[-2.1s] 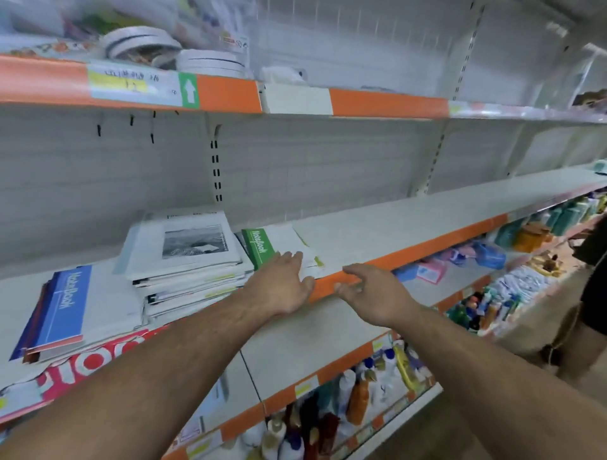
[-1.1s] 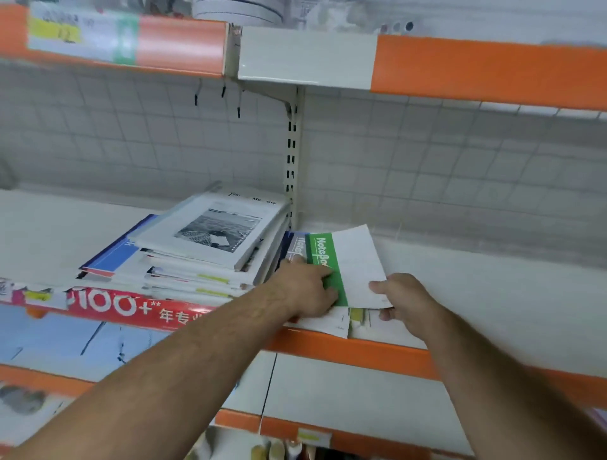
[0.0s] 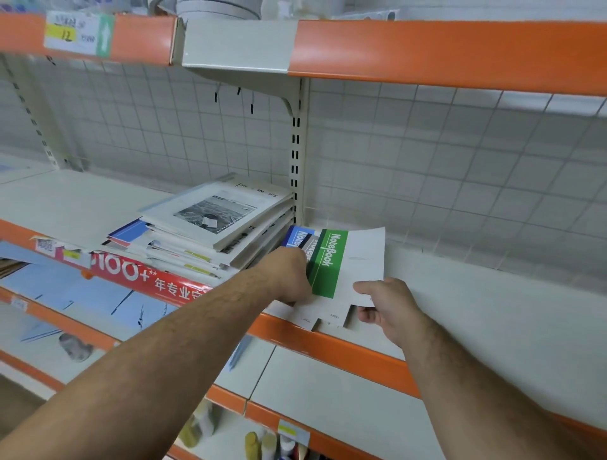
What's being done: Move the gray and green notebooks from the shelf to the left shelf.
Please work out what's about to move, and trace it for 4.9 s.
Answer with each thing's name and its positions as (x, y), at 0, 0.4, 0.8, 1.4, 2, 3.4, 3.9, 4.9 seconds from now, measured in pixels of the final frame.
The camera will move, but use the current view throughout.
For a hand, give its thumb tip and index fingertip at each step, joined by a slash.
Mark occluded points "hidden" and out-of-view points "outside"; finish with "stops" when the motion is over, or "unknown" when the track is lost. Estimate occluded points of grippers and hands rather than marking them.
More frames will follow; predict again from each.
green and white notebook: (348, 265) (356, 259) (379, 251) (231, 227) outside outside outside outside
gray and white notebook: (315, 270) (324, 267) (329, 258) (120, 237) outside outside outside outside
left hand: (302, 290)/(302, 279) (323, 291)/(309, 274) (310, 271)/(301, 274) (75, 262)/(96, 259) outside outside outside outside
right hand: (353, 288)/(354, 286) (361, 287)/(360, 277) (383, 280)/(382, 269) (209, 268)/(206, 259) outside outside outside outside

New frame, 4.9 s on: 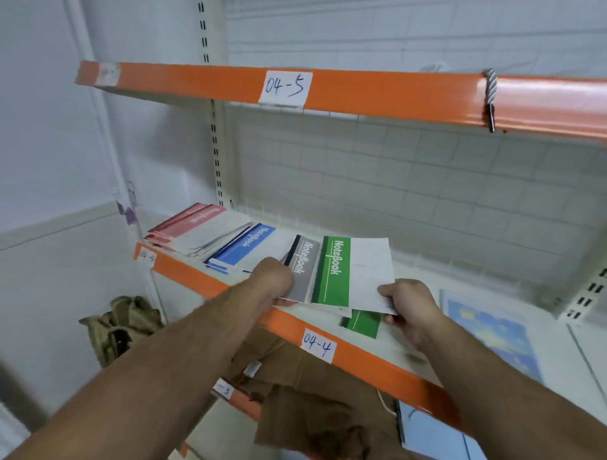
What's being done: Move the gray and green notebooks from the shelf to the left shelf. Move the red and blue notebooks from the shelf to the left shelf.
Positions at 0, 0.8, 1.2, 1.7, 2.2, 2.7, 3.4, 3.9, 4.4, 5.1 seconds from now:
green and white notebook: (355, 273) (396, 289) (410, 307) (393, 310) (382, 309) (391, 301) (391, 301) hidden hidden hidden
gray and white notebook: (308, 270) (306, 269) (316, 272) (322, 275) (323, 273) (312, 278) hidden hidden hidden hidden
left hand: (281, 280)/(288, 284) (288, 270)/(294, 263) (300, 270)/(301, 251) (316, 272)/(316, 261) (339, 281)/(338, 269) (433, 335)/(431, 298) outside unknown
right hand: (379, 294)/(379, 291) (394, 306)/(393, 303) (418, 324)/(419, 320) (410, 316)/(418, 296) (406, 323)/(400, 317) (449, 358)/(487, 341) unknown

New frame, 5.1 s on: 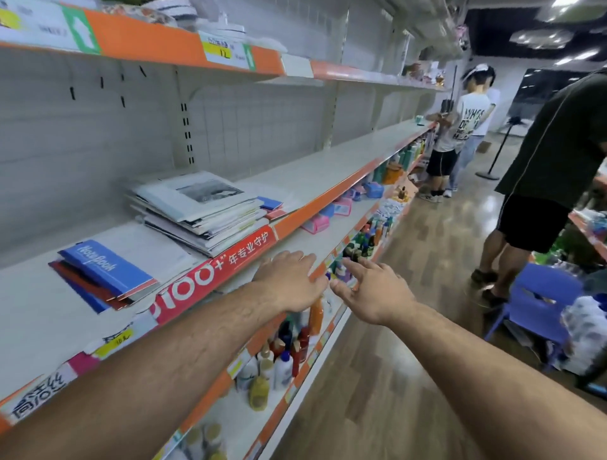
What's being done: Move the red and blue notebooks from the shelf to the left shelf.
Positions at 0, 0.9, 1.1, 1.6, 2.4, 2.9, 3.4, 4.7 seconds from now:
blue and white notebook: (273, 202) (273, 202) (273, 202) (268, 183) (278, 179) (279, 178) (281, 175) (290, 176)
bunch of red and white notebooks: (275, 214) (275, 214) (275, 214) (275, 214) (276, 190) (278, 186) (281, 189) (291, 184)
left hand: (326, 272)/(314, 249) (306, 190)/(289, 184) (291, 189)/(275, 192) (287, 196)/(274, 199) (292, 197)/(262, 192) (287, 197)/(274, 200) (291, 200)/(264, 196) (298, 184)/(283, 201)
right hand: (330, 277)/(344, 254) (315, 198)/(311, 188) (297, 187)/(295, 181) (282, 193)/(289, 192) (288, 187)/(284, 190) (289, 185)/(286, 189) (288, 182)/(286, 187) (299, 185)/(299, 183)

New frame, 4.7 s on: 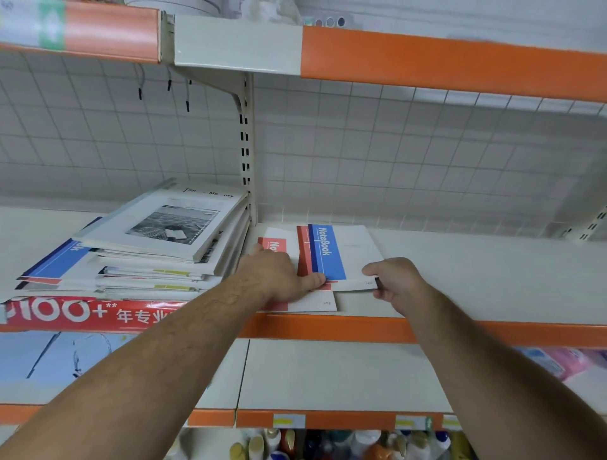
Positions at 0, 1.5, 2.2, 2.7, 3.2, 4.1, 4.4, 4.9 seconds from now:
blue and white notebook: (343, 254) (332, 255) (340, 260) (339, 273) (344, 238) outside outside outside
bunch of red and white notebooks: (296, 267) (295, 271) (291, 261) (291, 267) (269, 241) outside outside outside
left hand: (328, 275)/(285, 284) (284, 255)/(288, 260) (273, 272)/(292, 265) (281, 282)/(284, 276) (259, 267)/(259, 250) outside outside unknown
right hand: (365, 275)/(367, 273) (359, 277)/(355, 268) (366, 280)/(365, 273) (377, 295)/(371, 297) (385, 272)/(378, 267) (5, 374)/outside outside outside

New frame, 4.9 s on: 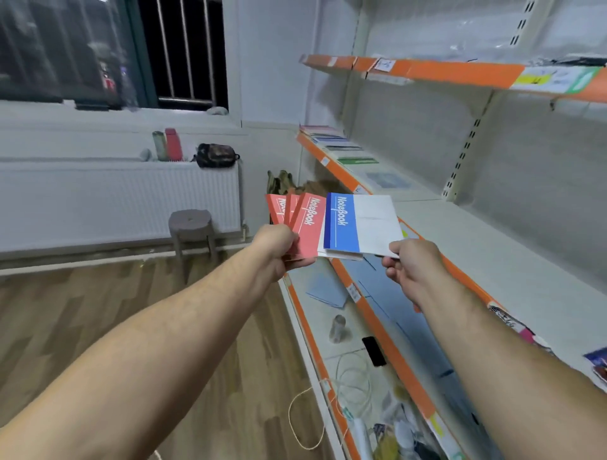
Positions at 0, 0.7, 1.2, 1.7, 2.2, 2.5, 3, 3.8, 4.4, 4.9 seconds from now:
blue and white notebook: (362, 225) (307, 160) (304, 138) (316, 124) (321, 119) (323, 117) (328, 119) (330, 124) (328, 134) (325, 131)
bunch of red and white notebooks: (303, 225) (273, 168) (282, 149) (298, 134) (309, 125) (315, 124) (325, 131) (319, 129) stops
left hand: (295, 240)/(298, 235) (267, 170)/(267, 170) (272, 146)/(273, 145) (289, 130)/(289, 131) (299, 121)/(301, 121) (305, 117)/(306, 118) (315, 122)/(312, 124) (319, 119)/(322, 114) (317, 124)/(320, 121) (321, 124)/(323, 123)
right hand: (394, 250)/(387, 244) (326, 175)/(322, 172) (316, 151)/(314, 147) (326, 136)/(323, 133) (328, 128)/(326, 126) (329, 126)/(326, 124) (332, 126)/(330, 125) (333, 133)/(332, 131) (329, 140)/(330, 143) (328, 138)/(329, 143)

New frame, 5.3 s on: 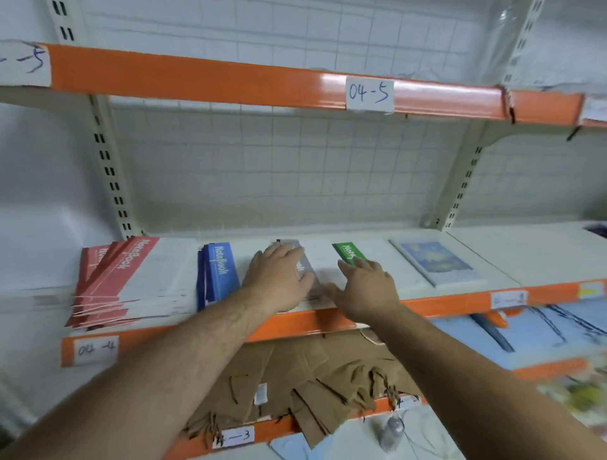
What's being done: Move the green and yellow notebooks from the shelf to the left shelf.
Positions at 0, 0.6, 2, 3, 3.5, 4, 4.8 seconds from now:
left hand: (310, 267)/(301, 241) (541, 366)/(529, 325) outside outside outside outside outside
right hand: (323, 279)/(340, 263) (555, 391)/(585, 366) outside outside outside outside outside

